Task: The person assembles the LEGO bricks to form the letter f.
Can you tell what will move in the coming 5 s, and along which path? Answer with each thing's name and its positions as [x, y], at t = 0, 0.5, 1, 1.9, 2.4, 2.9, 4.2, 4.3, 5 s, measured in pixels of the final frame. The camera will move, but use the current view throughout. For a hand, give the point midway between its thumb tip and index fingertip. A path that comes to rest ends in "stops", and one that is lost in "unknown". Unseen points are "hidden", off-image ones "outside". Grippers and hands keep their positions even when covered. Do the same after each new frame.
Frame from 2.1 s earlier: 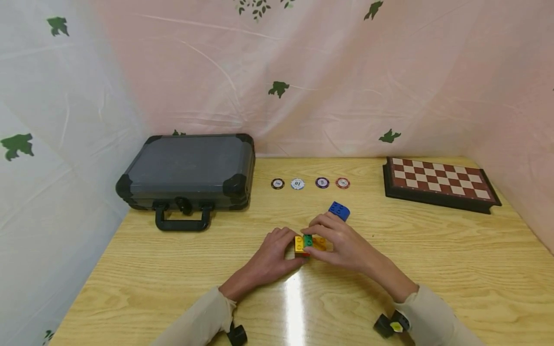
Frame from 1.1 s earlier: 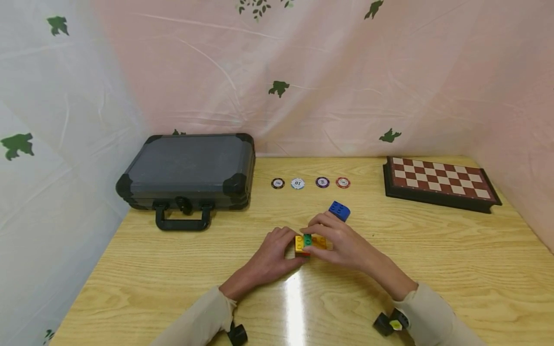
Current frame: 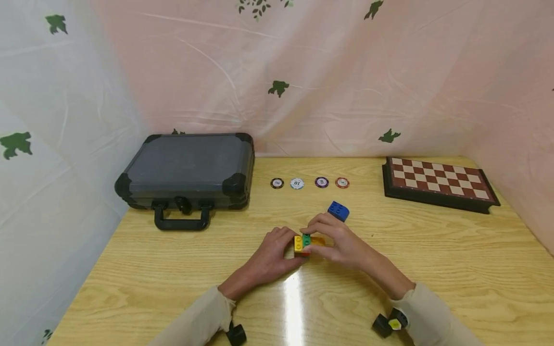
right hand: [304, 241] [304, 241] [304, 242] [322, 225] [335, 215] [342, 210] stops

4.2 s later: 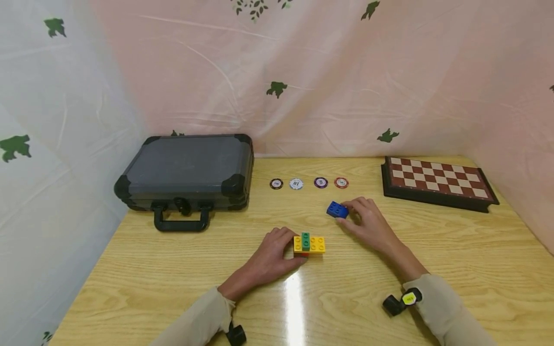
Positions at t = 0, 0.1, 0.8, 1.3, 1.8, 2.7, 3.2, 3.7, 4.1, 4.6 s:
blue curved LEGO brick: [338, 210] [338, 210] [337, 211] [336, 209] [331, 210] [322, 217] [317, 224] [315, 231] stops
right hand: [340, 212] [340, 212] [340, 212] [340, 211] [336, 212] [328, 219] [323, 225] [321, 233] stops

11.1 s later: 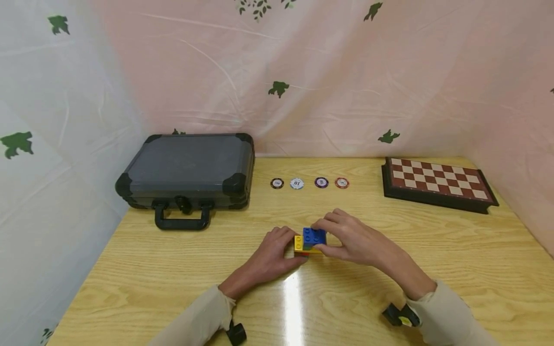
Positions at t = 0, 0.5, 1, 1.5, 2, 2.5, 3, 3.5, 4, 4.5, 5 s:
yellow, green and red LEGO stack: [307, 248] [308, 248] [308, 248] [308, 248] [308, 249] [308, 248] [309, 244] [311, 235] [312, 227] [313, 221] [312, 219]
blue curved LEGO brick: [314, 235] [315, 236] [314, 237] [314, 237] [314, 236] [315, 237] [316, 231] [318, 215] [319, 207] [320, 203] [318, 202]
left hand: [305, 250] [305, 250] [305, 251] [305, 251] [304, 248] [296, 244] [296, 241] [300, 229] [303, 222] [304, 215] [304, 213]
right hand: [316, 239] [315, 238] [322, 241] [324, 247] [324, 247] [324, 247] [326, 243] [327, 231] [326, 224] [327, 218] [327, 216]

